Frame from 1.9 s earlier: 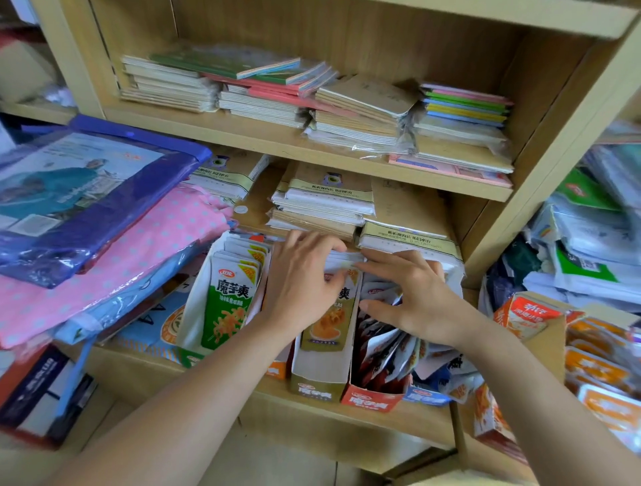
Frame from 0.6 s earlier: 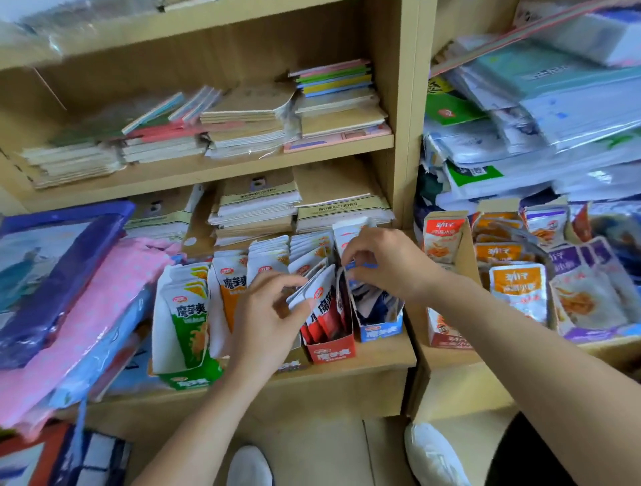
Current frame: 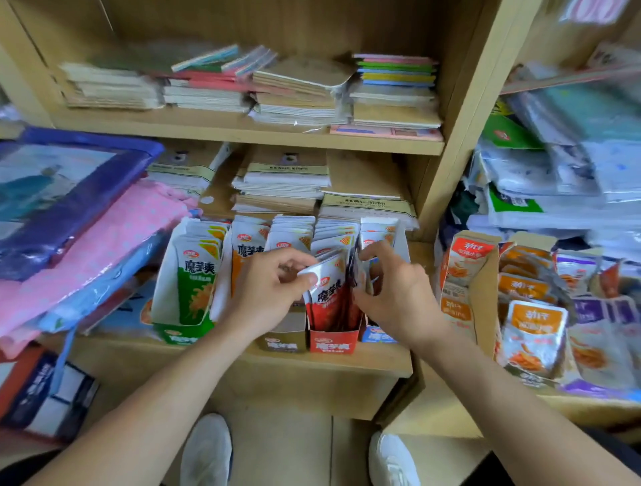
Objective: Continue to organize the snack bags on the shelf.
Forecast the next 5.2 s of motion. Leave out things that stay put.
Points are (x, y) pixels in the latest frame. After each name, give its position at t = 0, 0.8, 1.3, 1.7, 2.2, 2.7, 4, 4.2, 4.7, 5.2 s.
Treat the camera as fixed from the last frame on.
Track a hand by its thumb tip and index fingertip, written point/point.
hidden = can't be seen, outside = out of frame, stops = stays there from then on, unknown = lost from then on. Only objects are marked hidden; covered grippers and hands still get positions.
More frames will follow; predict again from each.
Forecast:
bunch of red snack bags: hidden (391, 260) (343, 263) (339, 274) (342, 290) (334, 303) (327, 297) (328, 297) (328, 298) (335, 313)
red snack bag: hidden hidden hidden hidden hidden hidden (360, 299) (358, 303) (361, 297) (369, 268)
left hand: (315, 276)/(320, 263) (314, 273)/(308, 267) (320, 259)/(317, 259) (329, 291)/(319, 270) (347, 294)/(338, 257) (332, 288)/(318, 294) (313, 271)/(305, 278) (316, 270)/(307, 277) (315, 270)/(307, 274) (329, 270)/(334, 267)
right hand: (357, 287)/(362, 260) (430, 234)/(431, 227) (370, 232)/(368, 226) (367, 247)/(367, 242) (364, 259)/(361, 250) (351, 279)/(335, 266) (369, 265)/(366, 252) (354, 271)/(365, 254) (368, 263)/(364, 266) (382, 252)/(382, 251)

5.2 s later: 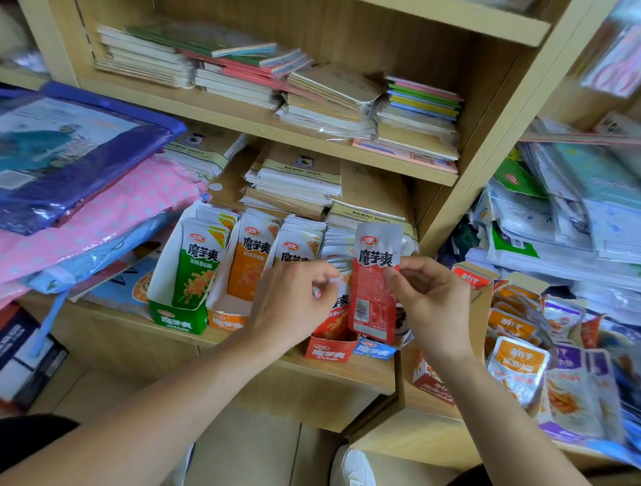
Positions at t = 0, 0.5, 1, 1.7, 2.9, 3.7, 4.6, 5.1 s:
red snack bag: (375, 283) (325, 288) (327, 295) (328, 294) (343, 286) (342, 298) hidden hidden
red snack bag: hidden hidden hidden hidden (434, 249) (340, 320) (339, 336) (338, 335)
left hand: (334, 278)/(340, 276) (322, 270)/(318, 265) (330, 280)/(314, 250) (327, 281)/(315, 251) (340, 270)/(340, 247) (332, 301)/(336, 268) (325, 290)/(336, 315) (325, 289)/(337, 310)
right hand: (390, 269)/(391, 268) (370, 283)/(370, 264) (350, 287)/(359, 249) (358, 290)/(359, 276) (458, 252)/(504, 220) (366, 315)/(345, 298) (363, 341)/(362, 333) (364, 339)/(363, 328)

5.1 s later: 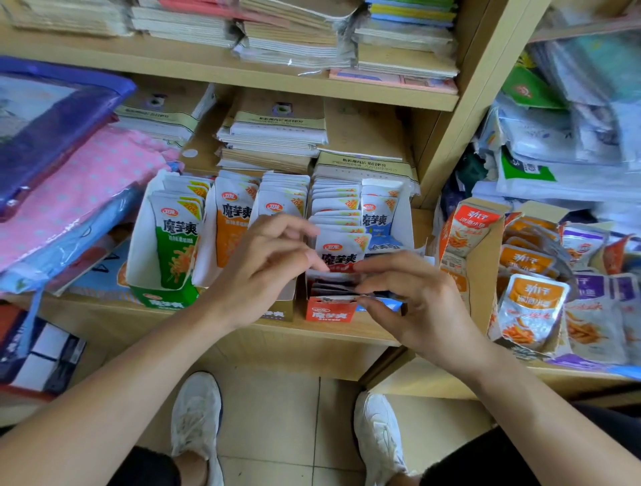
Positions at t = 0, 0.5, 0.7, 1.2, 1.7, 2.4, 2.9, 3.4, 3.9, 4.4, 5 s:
red snack bag: (333, 298) (332, 297) (333, 298) (331, 296) (329, 295) (334, 274) (335, 271) (337, 261) (351, 264) stops
left hand: (310, 250)/(328, 271) (308, 245)/(327, 247) (311, 245)/(326, 222) (306, 227)/(317, 198) (303, 214)/(320, 257) (331, 256)/(311, 199) (334, 253)/(307, 189) (321, 229)/(318, 193) (388, 271)/(392, 235) (382, 213)/(380, 220) (373, 186)/(379, 170)
right hand: (361, 298)/(359, 286) (359, 299)/(358, 270) (356, 303)/(358, 282) (346, 300)/(353, 268) (343, 300)/(348, 267) (340, 264)/(372, 183) (344, 257)/(366, 193) (351, 235)/(355, 186) (411, 271)/(410, 231) (412, 271)/(420, 221) (410, 259)/(410, 219)

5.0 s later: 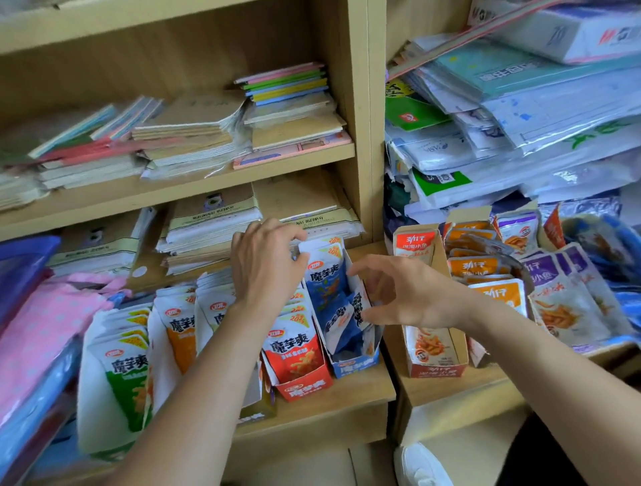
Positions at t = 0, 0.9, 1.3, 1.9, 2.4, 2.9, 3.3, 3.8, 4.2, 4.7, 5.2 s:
blue snack bag: (343, 323) (352, 304) (351, 303) (351, 302) (354, 309) (337, 287) (329, 283) (322, 272) hidden hidden hidden
blue snack bag: hidden hidden hidden hidden hidden (367, 329) (367, 329) (354, 301) (346, 304) (339, 301) (328, 280)
left hand: (305, 252)/(304, 235) (304, 253)/(311, 250) (305, 256)/(321, 257) (311, 263)/(324, 240) (303, 253)/(310, 242) (315, 266)/(322, 255) (309, 261)/(304, 265) (307, 260)/(315, 257) (354, 284)/(346, 249) (313, 271)/(320, 246) (308, 263)/(325, 255)
right hand: (360, 313)/(346, 273) (375, 272)/(360, 243) (371, 266)/(366, 259) (371, 270)/(351, 263) (354, 280)/(351, 263) (331, 257)/(324, 253) (407, 313)/(357, 298) (355, 269)/(357, 269) (350, 263)/(346, 254) (345, 268)/(331, 258) (343, 294)/(343, 276)

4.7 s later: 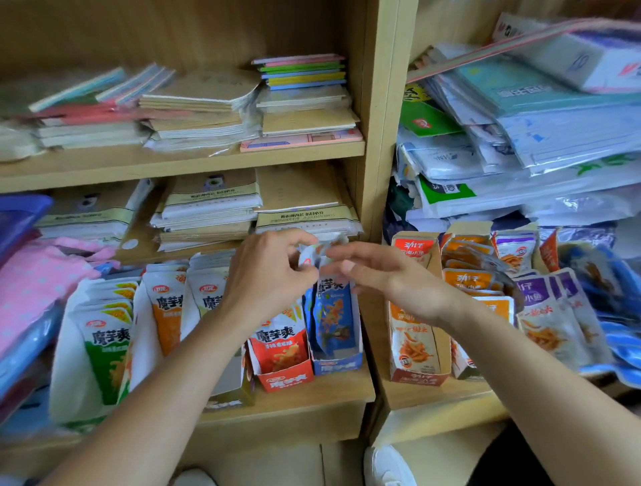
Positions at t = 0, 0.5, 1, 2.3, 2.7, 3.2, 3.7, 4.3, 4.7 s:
blue snack bag: (330, 298) (323, 275) hidden hidden hidden hidden hidden hidden hidden
bunch of blue snack bags: hidden (335, 319) (336, 325) (408, 204) (340, 290) (334, 294) hidden hidden hidden
left hand: (309, 265)/(319, 241) (304, 256)/(323, 250) (308, 240)/(320, 238) (333, 304)/(338, 303) (329, 330)/(330, 322) (323, 287)/(317, 284) (314, 264)/(309, 234) (315, 255)/(321, 224) (305, 293)/(310, 278)
right hand: (342, 266)/(328, 254) (336, 291)/(338, 273) (341, 312)/(335, 287) (444, 206)/(440, 224) (350, 283)/(364, 291) (345, 274)/(339, 249) (334, 303)/(332, 238) (341, 293)/(340, 250) (335, 246)/(326, 243)

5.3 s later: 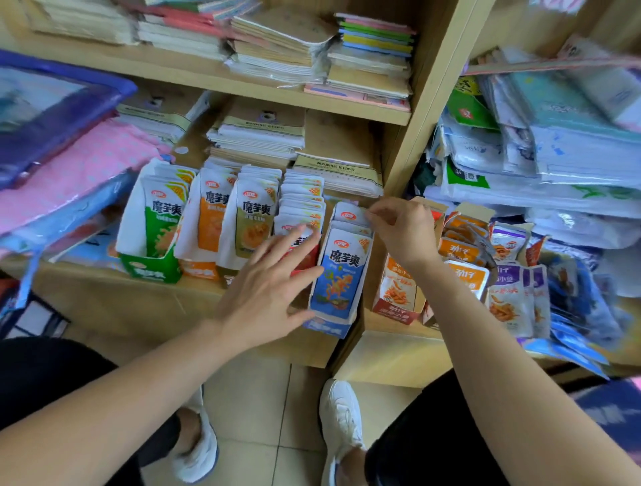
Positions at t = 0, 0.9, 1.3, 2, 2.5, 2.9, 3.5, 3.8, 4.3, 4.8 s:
blue snack display box: (339, 279) (342, 273) (350, 270) (349, 267) (354, 262) (353, 261) (343, 269) (342, 266) (346, 267) (344, 271)
left hand: (315, 317)/(320, 271) (317, 313)/(313, 286) (333, 316)/(328, 299) (333, 313)/(330, 304) (353, 311)/(331, 274) (350, 309)/(337, 286) (347, 310)/(344, 289) (354, 310)/(345, 279) (340, 325)/(337, 291) (328, 321)/(328, 311)
right hand: (368, 212)/(367, 213) (361, 244)/(359, 249) (356, 251)/(374, 203) (352, 252)/(366, 197) (371, 221)/(380, 215) (370, 233)/(379, 205) (375, 239)/(383, 231) (371, 239)/(379, 228) (369, 237)/(380, 217) (360, 263)/(388, 223)

